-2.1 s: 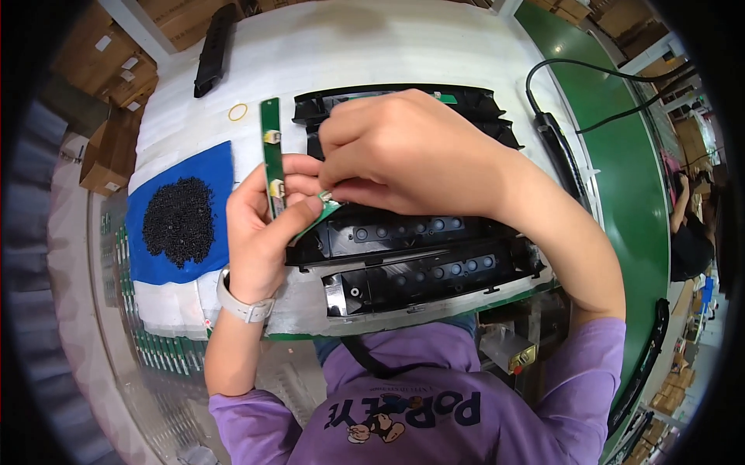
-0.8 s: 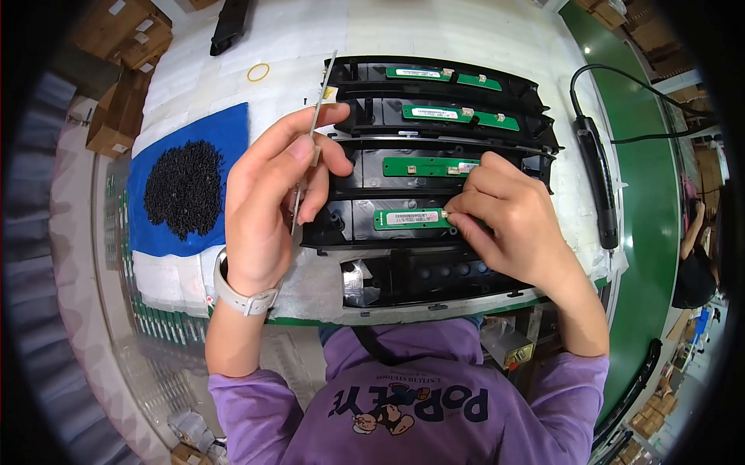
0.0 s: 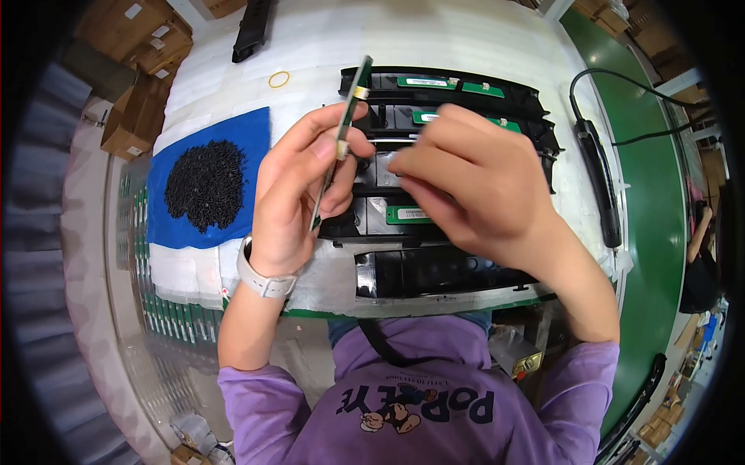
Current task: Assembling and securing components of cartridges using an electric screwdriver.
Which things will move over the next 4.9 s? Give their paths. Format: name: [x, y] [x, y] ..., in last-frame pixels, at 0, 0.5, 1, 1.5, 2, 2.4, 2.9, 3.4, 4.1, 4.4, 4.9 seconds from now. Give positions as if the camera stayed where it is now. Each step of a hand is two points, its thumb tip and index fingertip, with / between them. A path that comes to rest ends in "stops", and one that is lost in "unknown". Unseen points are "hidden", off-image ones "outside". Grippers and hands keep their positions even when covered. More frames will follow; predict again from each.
green circuit board: [342, 142] [312, 148] [364, 208] [471, 262] [472, 264] [481, 267] stops
black electric screwdriver: [598, 179] [598, 179] [598, 179] [598, 179] [598, 179] [598, 179] [598, 179] [607, 161] [662, 59] [643, 44] [645, 61]
left hand: [317, 125]/[359, 106] [241, 138]/[328, 91] [256, 129]/[425, 186] [247, 114]/[368, 124] [234, 132]/[259, 113] [209, 181]/[197, 176] [197, 154]/[193, 155] [273, 97]/[285, 100] [455, 94]/[464, 101] [442, 102]/[451, 100] [446, 111]/[451, 113]
right hand: [421, 176]/[409, 158] [330, 165]/[332, 140] [404, 215]/[398, 194] [497, 266]/[504, 260] [502, 265]/[502, 252] [521, 239]/[520, 230] [595, 205]/[594, 199] [601, 165]/[613, 153] unknown

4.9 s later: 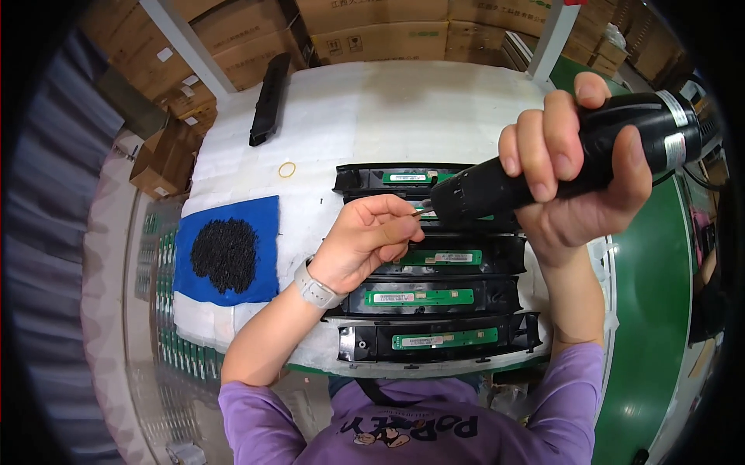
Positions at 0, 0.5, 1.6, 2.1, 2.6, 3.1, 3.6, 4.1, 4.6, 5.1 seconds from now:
black electric screwdriver: [565, 157] [512, 75] [476, 87] [528, 85] [552, 110] [541, 107] [481, 85] [439, 96] [439, 99] [516, 102]
left hand: [408, 217]/[414, 216] [408, 173]/[417, 180] [400, 180]/[415, 177] [401, 149]/[411, 148] [401, 191]/[409, 189] [408, 202]/[411, 195] [327, 167]/[341, 164] [335, 174]/[348, 171] [361, 182]/[379, 179] [372, 190]/[385, 204]
right hand: [643, 141]/[583, 81] [477, 57]/[471, 71] [438, 97]/[450, 102] [518, 67]/[493, 58] [605, 93]/[568, 58] [563, 70]/[530, 58] [440, 90]/[434, 75] [395, 116]/[408, 118] [390, 128]/[402, 118] [583, 86]/[521, 50]

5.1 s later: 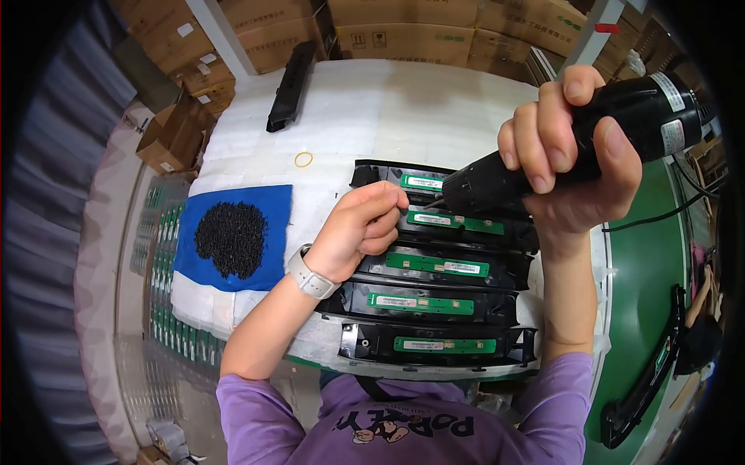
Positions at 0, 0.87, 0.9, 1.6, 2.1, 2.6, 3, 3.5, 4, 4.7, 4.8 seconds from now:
black electric screwdriver: [570, 145] [566, 156] [565, 156] [463, 94] [436, 98] [423, 103] [557, 149] [557, 156] [573, 141] [555, 133] [555, 133]
left hand: [392, 192]/[404, 207] [408, 206]/[413, 221] [408, 206]/[413, 223] [331, 164]/[345, 152] [342, 157]/[365, 163] [356, 160]/[363, 162] [404, 203]/[402, 216] [414, 219]/[411, 225] [363, 179]/[377, 172] [381, 181]/[394, 188] [380, 182]/[393, 188]
right hand: [620, 131]/[569, 86] [604, 139]/[571, 100] [601, 139]/[569, 100] [423, 92]/[423, 77] [391, 106]/[399, 98] [379, 117]/[390, 108] [612, 128]/[577, 88] [599, 130]/[564, 96] [551, 128]/[546, 114] [532, 117]/[532, 116] [532, 119]/[533, 117]

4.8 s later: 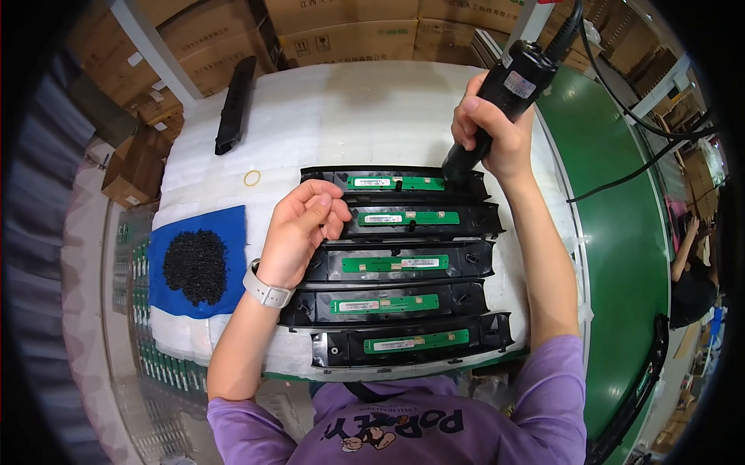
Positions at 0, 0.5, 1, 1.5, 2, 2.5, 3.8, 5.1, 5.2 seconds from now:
black electric screwdriver: [495, 112] [525, 144] [519, 164] [526, 137] [479, 137] [457, 162] [537, 191] [449, 165] [449, 165]
left hand: [324, 190]/[339, 194] [352, 204]/[363, 223] [376, 230]/[376, 234] [390, 231]/[382, 223] [400, 232]/[394, 220] [399, 225]/[381, 232] [387, 257]/[395, 255] [330, 212]/[337, 215] [329, 216]/[332, 215]
right hand: [467, 101]/[470, 99] [574, 105]/[543, 86] [579, 128]/[543, 98] [529, 106]/[494, 94] [440, 147]/[436, 133] [398, 207]/[416, 181] [590, 177]/[549, 128] [400, 176]/[402, 148] unknown

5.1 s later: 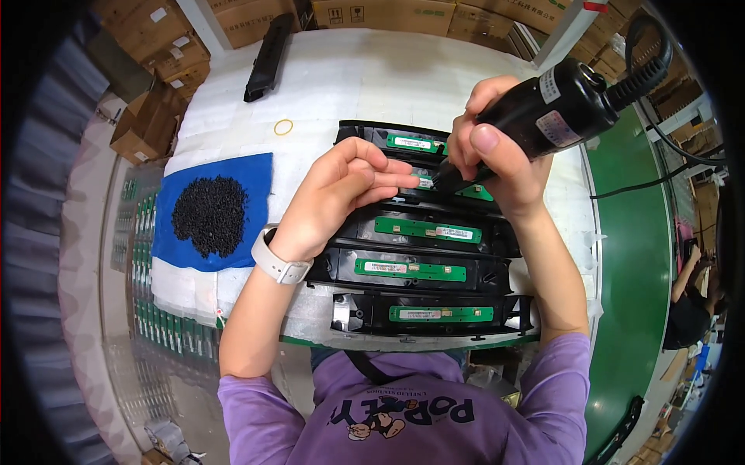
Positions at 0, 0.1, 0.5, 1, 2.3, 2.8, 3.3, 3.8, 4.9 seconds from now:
black electric screwdriver: [518, 128] [518, 128] [519, 128] [503, 131] [577, 160] [548, 166] [548, 135] [477, 101] [529, 113]
left hand: [376, 164]/[383, 168] [375, 166]/[380, 166] [367, 162]/[372, 165] [369, 153]/[391, 160] [424, 205]/[438, 204] [429, 231]/[428, 222] [289, 162]/[274, 147] [209, 193]/[205, 192] [375, 170]/[385, 173]

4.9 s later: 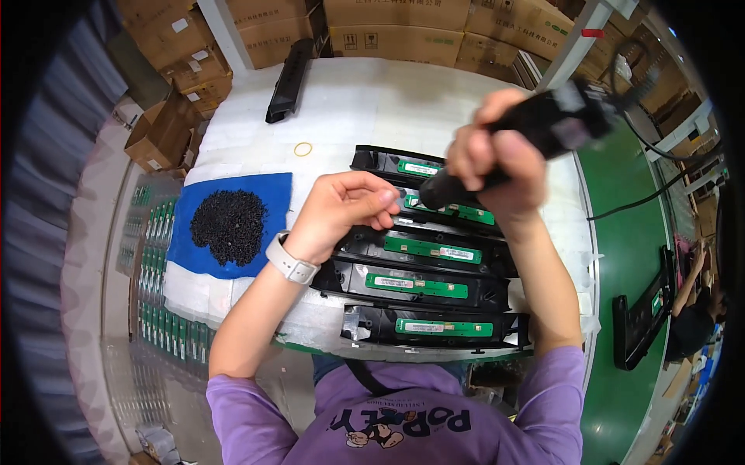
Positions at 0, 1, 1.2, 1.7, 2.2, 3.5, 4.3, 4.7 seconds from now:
black electric screwdriver: [518, 142] [548, 175] [546, 175] [585, 169] [575, 165] [565, 166] [573, 197] [560, 211]
left hand: [387, 192]/[396, 195] [412, 234]/[418, 225] [421, 238]/[425, 231] [373, 188]/[382, 194] [362, 197]/[368, 192] [353, 182]/[361, 183] [419, 245]/[430, 233] [422, 260]/[428, 245]
right hand: [505, 137]/[482, 114] [598, 142]/[573, 127] [595, 142]/[568, 125] [565, 161]/[554, 142] [555, 156]/[547, 140] [534, 160]/[535, 154] [640, 184]/[604, 144] [625, 202]/[587, 158]

